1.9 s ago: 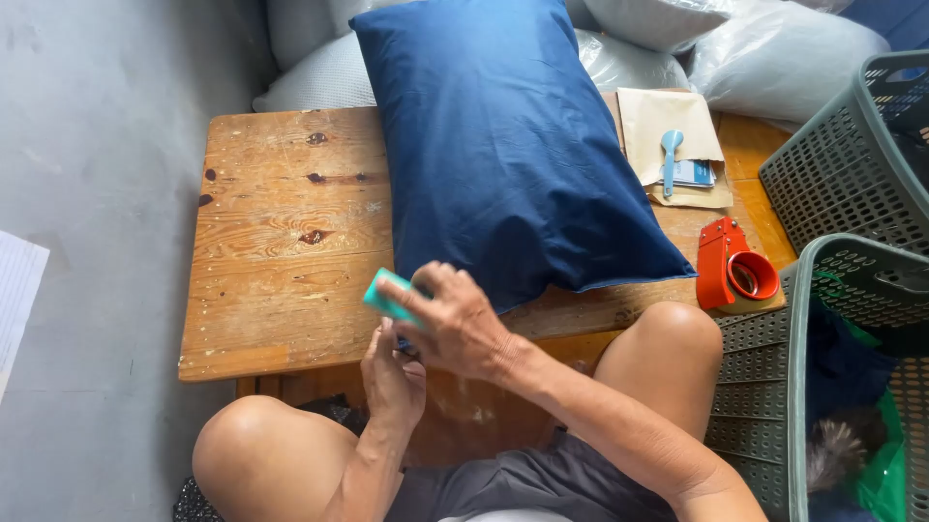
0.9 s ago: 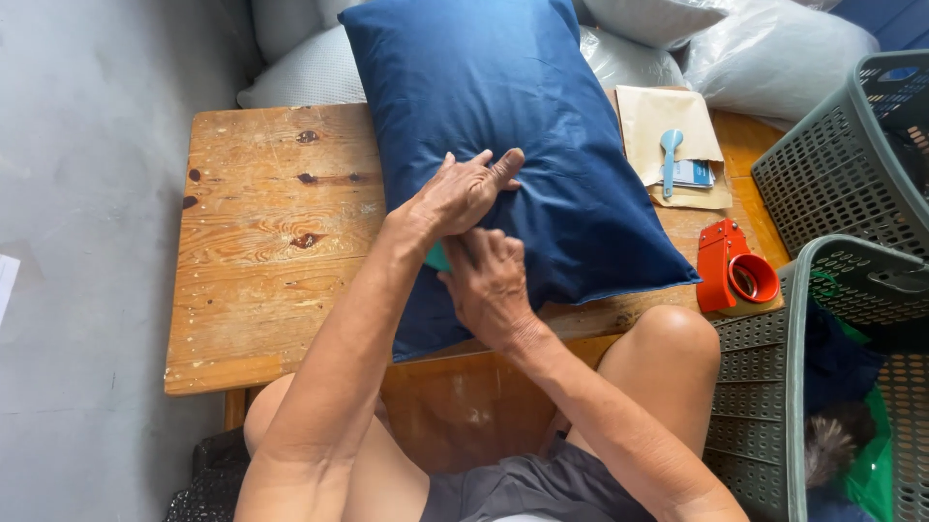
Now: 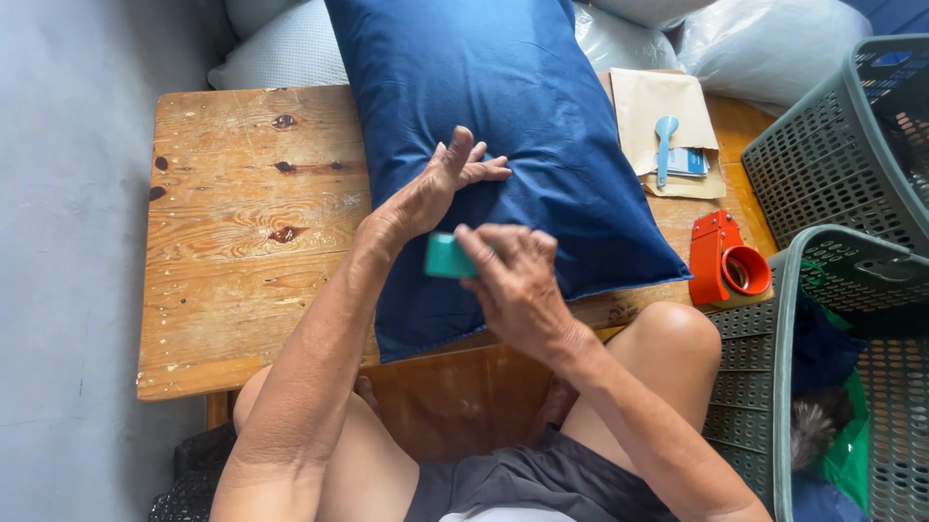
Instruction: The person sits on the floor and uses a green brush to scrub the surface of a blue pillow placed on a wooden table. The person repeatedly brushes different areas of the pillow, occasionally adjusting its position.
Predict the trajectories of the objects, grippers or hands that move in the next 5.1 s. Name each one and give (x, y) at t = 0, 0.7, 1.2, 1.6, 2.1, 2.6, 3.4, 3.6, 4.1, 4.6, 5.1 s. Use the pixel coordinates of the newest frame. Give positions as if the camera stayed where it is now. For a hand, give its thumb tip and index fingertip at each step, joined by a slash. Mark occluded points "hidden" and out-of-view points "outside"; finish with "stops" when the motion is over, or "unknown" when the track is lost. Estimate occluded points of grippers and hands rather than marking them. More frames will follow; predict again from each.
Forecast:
green scrub brush: (451, 257) (512, 228) (533, 229) (548, 329) (583, 232) (575, 198) (617, 195) (641, 237) (718, 231) (611, 258) (633, 291)
blue pillow: (486, 152) (492, 157) (502, 149) (508, 148) (508, 141) (515, 135) (520, 135) (506, 133) stops
left hand: (462, 129)/(515, 176) (474, 145)/(521, 178) (506, 177)/(520, 174) (493, 167)/(525, 177) (527, 229)/(529, 174) (529, 250)/(525, 170) (527, 258)/(531, 176) (527, 257)/(532, 177) (527, 255)/(532, 175) (533, 257)/(538, 177) (536, 258)/(541, 175)
right hand: (461, 279)/(457, 230) (521, 244)/(514, 209) (547, 242)/(541, 205) (575, 337)/(545, 307) (570, 252)/(601, 228) (550, 221)/(589, 177) (609, 205)/(626, 171) (636, 247)/(653, 224) (716, 241)/(754, 209) (604, 252)/(640, 230) (638, 279)/(662, 264)

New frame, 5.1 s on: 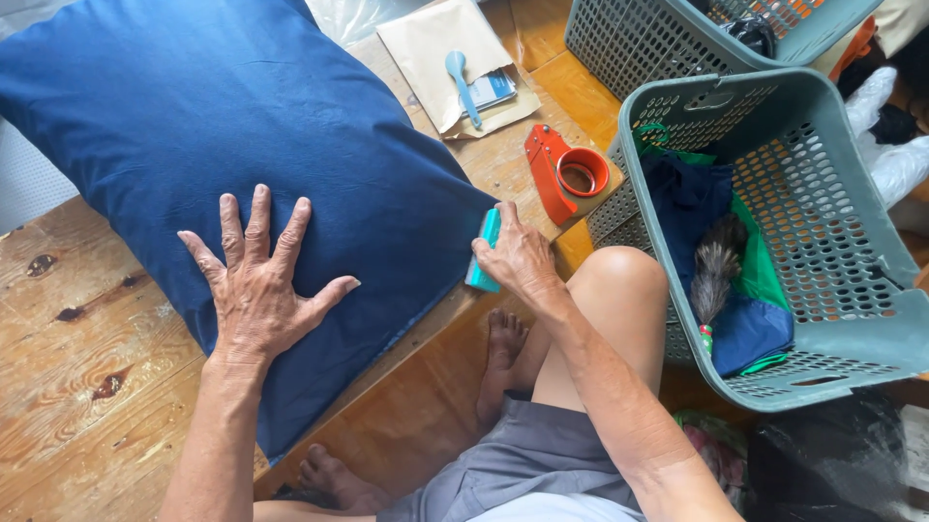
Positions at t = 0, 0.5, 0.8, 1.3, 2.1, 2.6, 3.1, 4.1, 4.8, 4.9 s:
green scrub brush: (485, 249) (468, 209) (502, 198) (369, 243) (404, 222) (444, 258) (426, 265) (317, 337) (371, 320) (380, 332)
blue pillow: (244, 181) (245, 177) (241, 180) (242, 188) (229, 198) (229, 196) (244, 180) (241, 194) (248, 204) (247, 202)
left hand: (354, 284)/(306, 201) (349, 285)/(303, 202) (347, 284)/(300, 203) (318, 260)/(304, 206) (315, 261)/(301, 206) (325, 259)/(312, 207) (289, 236)/(195, 193) (246, 243)/(212, 203) (252, 248)/(207, 208) (251, 247)/(207, 209)
right hand: (480, 238)/(501, 209) (459, 210)/(480, 158) (504, 224)/(521, 158) (388, 235)/(356, 226) (427, 222)/(394, 195) (468, 250)/(436, 242) (434, 284)/(422, 252) (334, 345)/(312, 317) (382, 322)/(367, 308) (400, 341)/(374, 321)

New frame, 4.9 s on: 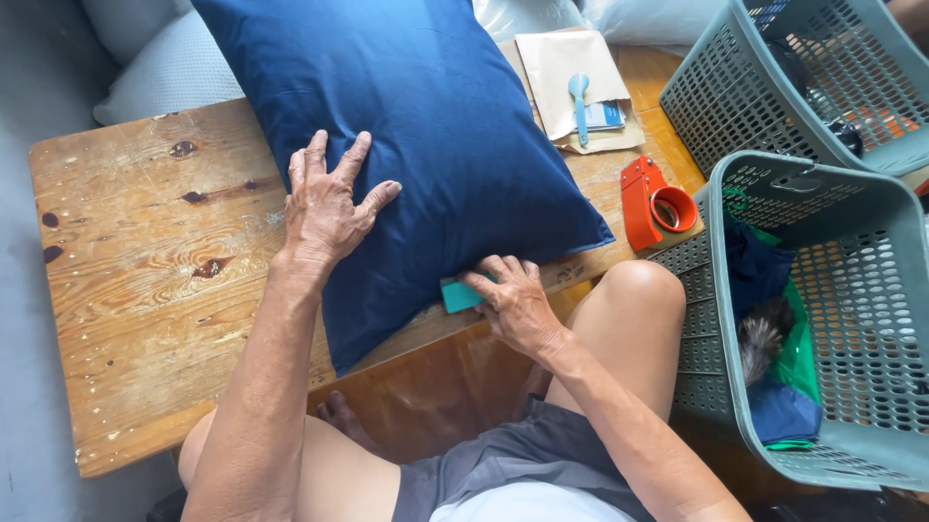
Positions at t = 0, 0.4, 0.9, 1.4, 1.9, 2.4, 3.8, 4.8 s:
green scrub brush: (463, 294) (452, 188) (353, 352) (328, 259) (357, 266) (373, 339) (415, 165) (576, 203)
blue pillow: (404, 142) (399, 148) (393, 140) (386, 148) (394, 152) (411, 167) (398, 139) (391, 136)
left hand: (396, 180)/(366, 140) (362, 157)/(359, 140) (333, 141)/(359, 142) (263, 125)/(350, 147) (338, 138)/(361, 151) (383, 206)/(355, 152) (406, 244)/(339, 131) (416, 259)/(346, 134)
right hand: (476, 308)/(464, 282) (458, 213)/(458, 165) (368, 368)/(342, 330) (345, 288)/(329, 243) (372, 289)/(367, 236) (401, 346)/(370, 323) (430, 183)/(417, 140) (567, 216)/(582, 188)

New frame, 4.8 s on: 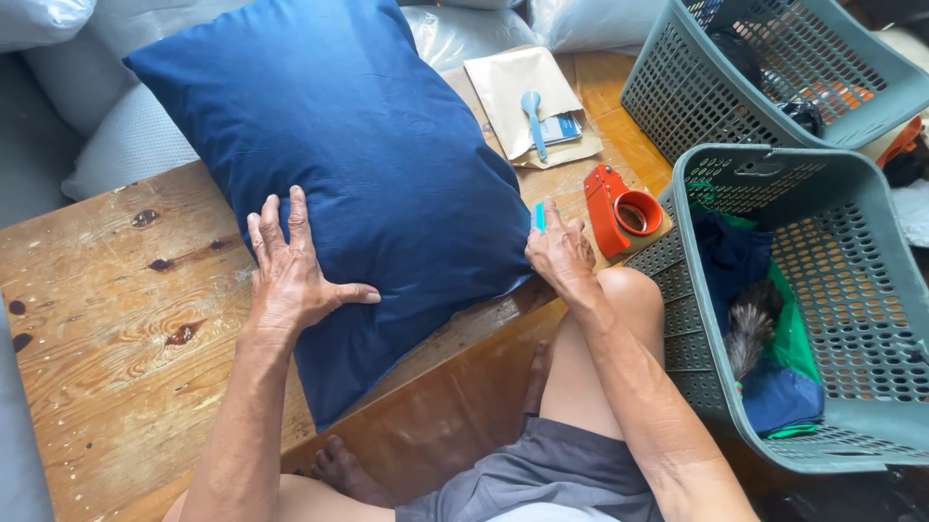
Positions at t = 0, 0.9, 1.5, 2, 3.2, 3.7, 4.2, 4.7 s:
green scrub brush: (540, 218) (426, 354) (368, 281) (356, 441) (316, 292) (418, 342) (392, 253) (348, 229)
blue pillow: (341, 181) (316, 209) (309, 219) (307, 227) (300, 227) (304, 225) (295, 214) (303, 208)
left hand: (380, 300)/(295, 187) (157, 323)/(35, 346) (321, 416)/(341, 431) (314, 425)/(330, 433) (262, 337)/(218, 293) (308, 268)/(252, 224) (338, 282)/(253, 222) (341, 289)/(252, 223)
right hand: (533, 232)/(545, 202) (418, 362)/(422, 350) (375, 303)/(361, 255) (378, 446)/(343, 422) (327, 287)/(305, 275) (442, 344)/(418, 327) (381, 260)/(385, 210) (342, 262)/(329, 209)

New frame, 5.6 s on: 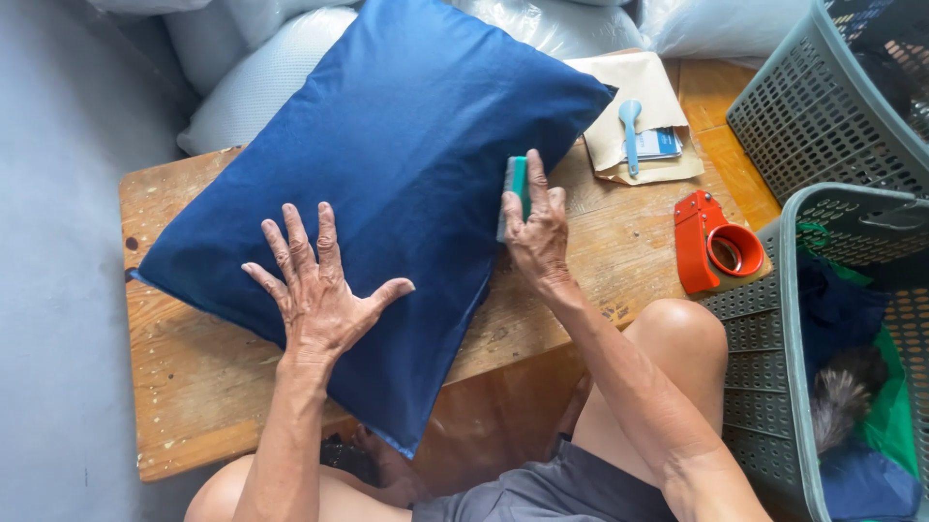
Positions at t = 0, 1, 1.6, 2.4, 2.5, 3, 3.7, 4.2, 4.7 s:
green scrub brush: (514, 194) (555, 86) (362, 185) (282, 276) (323, 180) (327, 119) (432, 35) (291, 112) (169, 248)
blue pillow: (380, 196) (371, 233) (373, 242) (373, 233) (370, 238) (348, 232) (353, 222) (360, 221) (365, 216)
left hand: (409, 284)/(325, 204) (350, 428)/(350, 411) (327, 385)/(312, 395) (281, 356)/(271, 389) (280, 359)/(262, 399) (387, 322)/(327, 287) (440, 337)/(399, 299) (442, 338)/(402, 302) (443, 339)/(402, 306)
right hand: (511, 198)/(533, 153) (549, 90)/(568, 67) (374, 207)/(353, 175) (296, 298)/(268, 276) (333, 199)/(308, 175) (340, 145)/(320, 100) (431, 54)/(442, 18) (291, 125)/(287, 107) (189, 259)/(173, 249)

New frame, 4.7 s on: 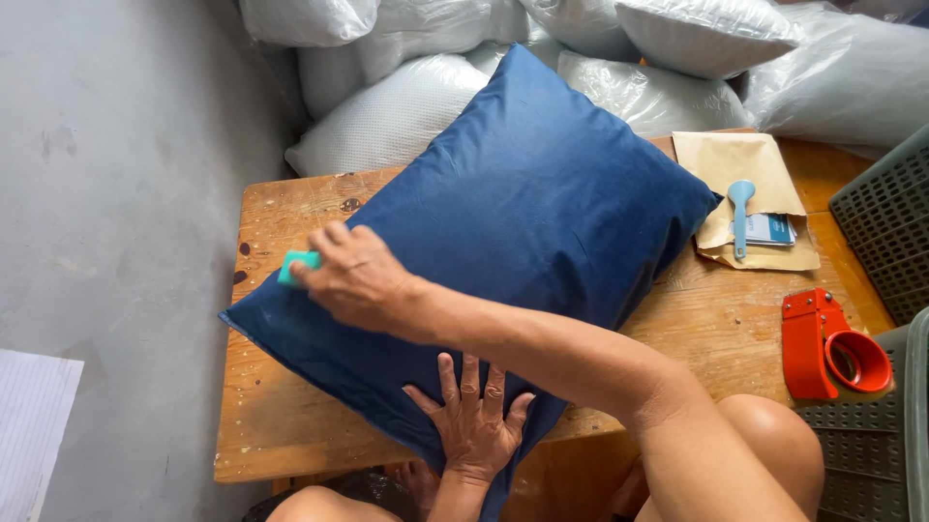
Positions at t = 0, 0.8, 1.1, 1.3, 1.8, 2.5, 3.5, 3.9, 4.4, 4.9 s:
green scrub brush: (299, 267) (431, 139) (544, 64) (393, 226) (610, 102) (636, 137) (527, 365) (698, 188) (525, 270) (661, 164)
left hand: (530, 396)/(498, 356) (531, 397)/(500, 354) (533, 397)/(500, 355) (529, 396)/(496, 354) (530, 398)/(499, 355) (527, 398)/(495, 355) (518, 395)/(491, 372) (523, 398)/(490, 352) (518, 393)/(483, 351) (523, 389)/(465, 337)
right hand: (314, 279)/(301, 267) (423, 150)/(429, 142) (537, 78)/(562, 44) (394, 257)/(373, 225) (609, 106)/(612, 98) (636, 147)/(642, 125) (532, 381)/(508, 387) (689, 199)/(710, 165) (529, 286)/(518, 268) (656, 182)/(689, 137)

